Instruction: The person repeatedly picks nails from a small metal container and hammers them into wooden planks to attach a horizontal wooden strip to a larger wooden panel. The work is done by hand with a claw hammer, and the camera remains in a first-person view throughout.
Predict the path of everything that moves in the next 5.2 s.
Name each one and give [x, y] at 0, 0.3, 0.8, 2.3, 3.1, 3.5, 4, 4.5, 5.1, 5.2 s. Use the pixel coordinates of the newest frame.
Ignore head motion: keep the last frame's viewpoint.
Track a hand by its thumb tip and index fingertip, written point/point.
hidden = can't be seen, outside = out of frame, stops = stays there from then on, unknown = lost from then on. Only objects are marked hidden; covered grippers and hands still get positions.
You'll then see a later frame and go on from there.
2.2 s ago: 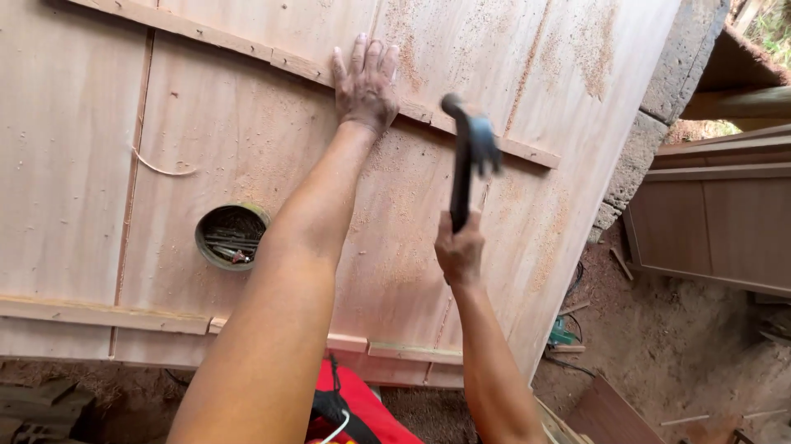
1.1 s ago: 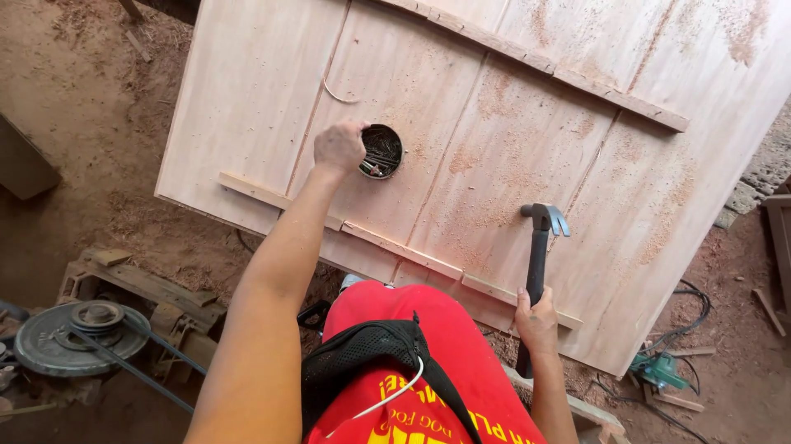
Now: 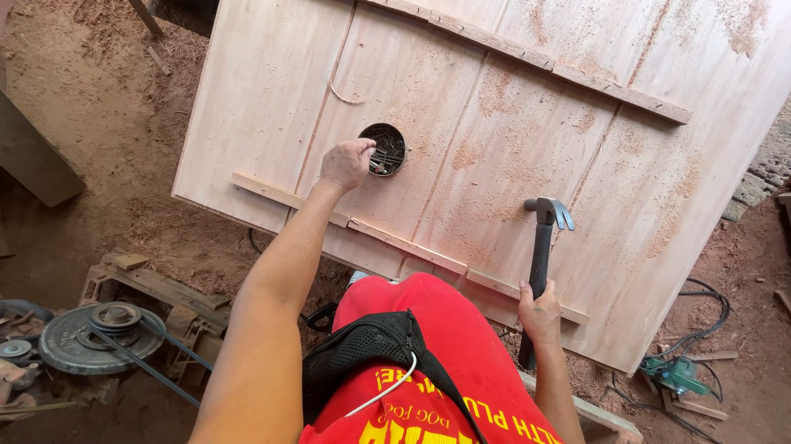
claw hammer with black handle: [540, 259] [540, 259] [540, 259] [536, 260] [595, 175] [594, 124] [592, 131] [612, 122] [610, 132] [618, 124]
small metal nail: [372, 149] [374, 131] hidden hidden [574, 79] [574, 77] [572, 82] [576, 77] stops
left hand: [371, 149]/[374, 148] [373, 134]/[375, 134] [387, 167]/[386, 158] [568, 78]/[564, 80] [567, 69]/[563, 75] [566, 69]/[562, 75] [566, 70]/[565, 73] stops
right hand: [524, 281]/[537, 282] [523, 283]/[535, 285] [523, 282]/[535, 285] [521, 281]/[527, 282] [573, 199]/[581, 196] [578, 153]/[588, 153] [578, 153]/[589, 152] [589, 150]/[600, 151] [589, 159]/[600, 159] [593, 153]/[605, 152]

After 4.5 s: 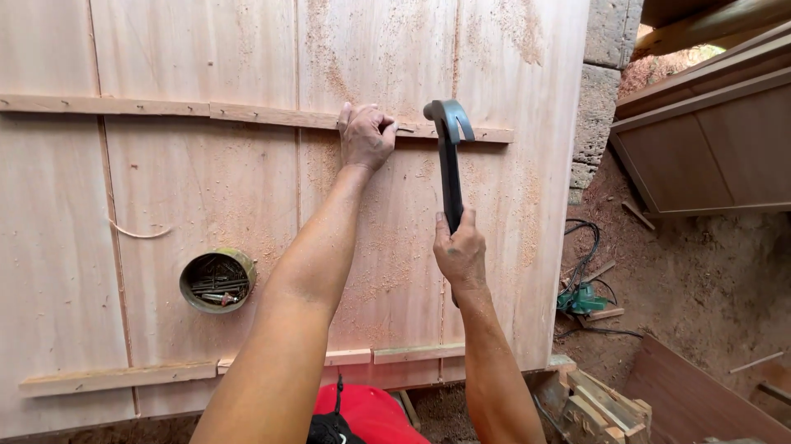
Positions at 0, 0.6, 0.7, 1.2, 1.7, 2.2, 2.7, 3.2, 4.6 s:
claw hammer with black handle: [451, 179] [453, 188] [457, 181] [448, 179] [444, 204] [448, 294] [449, 297] [445, 293] [443, 186]
left hand: [392, 127]/[393, 130] [396, 130]/[392, 135] [396, 129]/[393, 134] [394, 128]/[392, 133] [389, 130]/[391, 132] [396, 138]/[394, 142] [362, 187]/[355, 194] [350, 170]/[344, 165] [391, 129]/[390, 126]
right hand: [440, 215]/[452, 209] [444, 222]/[455, 215] [445, 218]/[456, 209] [439, 213]/[448, 210] [439, 232]/[446, 227] [442, 324]/[452, 313] [441, 324]/[453, 312] [438, 323]/[450, 311] [435, 231]/[446, 219]

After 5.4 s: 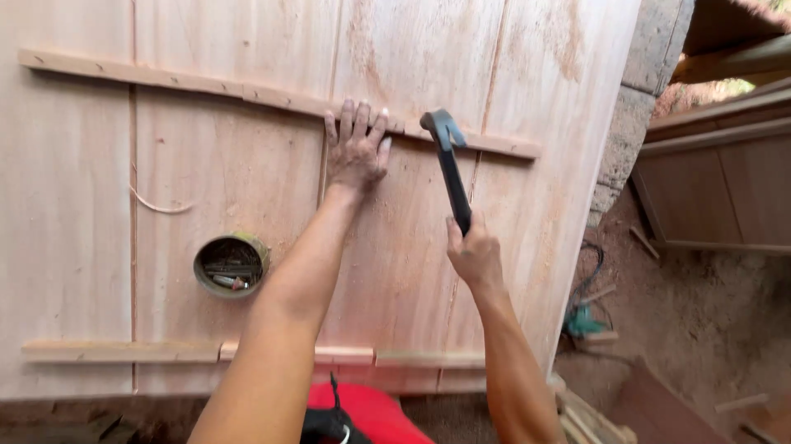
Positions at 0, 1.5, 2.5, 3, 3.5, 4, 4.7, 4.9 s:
claw hammer with black handle: [452, 179] [455, 204] [470, 333] [458, 336] [468, 338] [493, 330] [499, 328] [496, 323]
small round metal can of nails: [231, 266] [231, 266] [293, 272] [354, 281] [368, 286] stops
small metal nail: hidden hidden hidden hidden hidden [368, 295] [360, 286] [352, 260]
left hand: [389, 151]/[385, 121] [389, 146]/[384, 113] [261, 281]/[260, 259] [335, 302]/[336, 288] [355, 265]/[360, 268] [360, 304]/[358, 299] [357, 290]/[359, 279] [363, 274]/[366, 267]
right hand: [454, 231]/[464, 227] [450, 231]/[460, 231] [457, 357]/[471, 347] [441, 360]/[456, 360] [455, 360]/[470, 358] [489, 357]/[500, 348] [499, 354]/[507, 343] [497, 352]/[504, 340]

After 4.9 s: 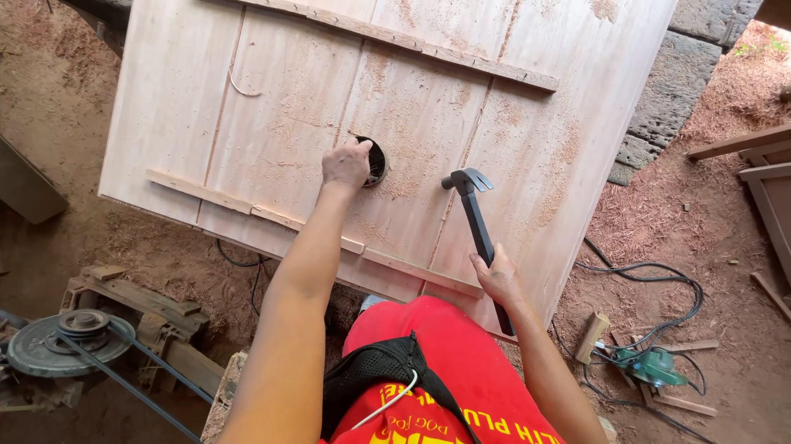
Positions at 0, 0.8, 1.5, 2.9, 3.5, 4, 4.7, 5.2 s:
claw hammer with black handle: [478, 231] [476, 236] [474, 234] [556, 238] [586, 127] [566, 132] [592, 114] [574, 123]
small metal nail: [355, 136] [354, 156] [365, 139] hidden hidden hidden [552, 63] [552, 63]
left hand: [362, 150]/[367, 149] [348, 159]/[348, 159] [359, 146]/[368, 135] [546, 75]/[542, 79] [548, 81]/[547, 78] [547, 88]/[545, 86] [517, 72]/[514, 62] [517, 69]/[516, 58]
right hand: [471, 256]/[486, 252] [467, 259]/[479, 254] [468, 257]/[479, 256] [538, 254]/[538, 260] [568, 155]/[583, 152] [559, 162]/[571, 161] [568, 148]/[581, 150] [559, 153]/[569, 161]

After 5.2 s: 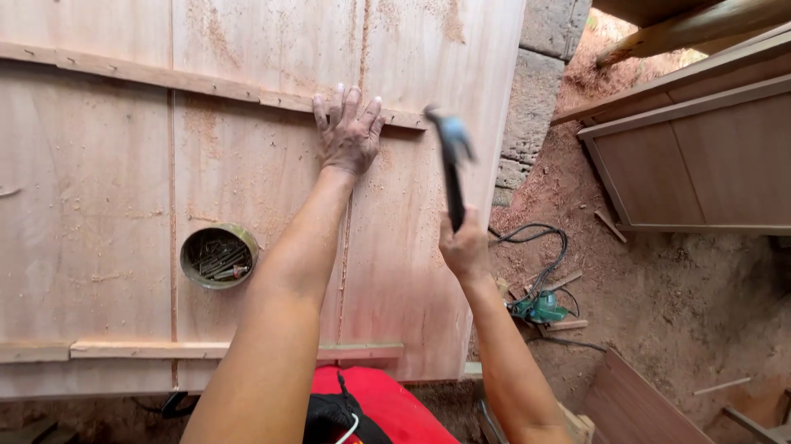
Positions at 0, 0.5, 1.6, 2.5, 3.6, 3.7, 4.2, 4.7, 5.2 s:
claw hammer with black handle: [452, 179] [462, 175] [476, 360] [471, 364] [463, 380] [463, 376] [466, 388] [454, 408] [428, 400]
large wooden plank panel with strips: [241, 179] [241, 179] [169, 166] [194, 180] [174, 171] [175, 161] [184, 163] [175, 146] [170, 137]
left hand: [382, 120]/[377, 103] [382, 118]/[377, 100] [152, 366]/[169, 380] [140, 390]/[147, 408] [122, 372]/[141, 371] [119, 373]/[130, 379] [104, 384]/[130, 371] [78, 397]/[105, 384] [83, 382]/[106, 377]
right hand: [445, 215]/[455, 217] [448, 209]/[458, 208] [455, 363]/[458, 364] [447, 367]/[450, 365] [446, 374]/[448, 372] [449, 370]/[450, 370] [455, 382]/[455, 383] [435, 409]/[447, 411] [406, 414]/[434, 404]

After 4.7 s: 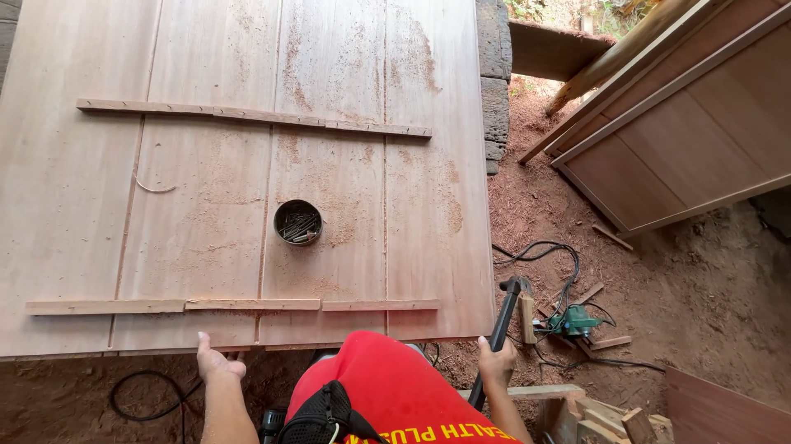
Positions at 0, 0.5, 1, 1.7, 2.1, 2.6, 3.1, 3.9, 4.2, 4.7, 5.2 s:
claw hammer with black handle: [498, 333] [474, 327] [456, 323] [460, 316] [476, 332] [436, 260] [432, 254] [354, 302] [354, 325] [363, 400] [264, 396]
large wooden plank panel with strips: [260, 166] [258, 161] [253, 170] [255, 171] [263, 221] [265, 264] stops
left hand: [202, 328]/[211, 340] [202, 325]/[209, 339] [219, 324]/[217, 335] [225, 322]/[220, 332] [199, 327]/[194, 350] [197, 329]/[183, 329] [214, 332]/[206, 330] [231, 281]/[227, 253] [231, 283]/[230, 253] stops
right hand: [482, 336]/[494, 340] [458, 343]/[480, 333] [434, 332]/[452, 330] [436, 325]/[452, 321] [456, 353]/[470, 350] [441, 297]/[453, 280] [438, 287]/[449, 270] [334, 335]/[360, 322] [339, 356]/[359, 340] [364, 395]/[355, 390] [282, 369]/[272, 371]

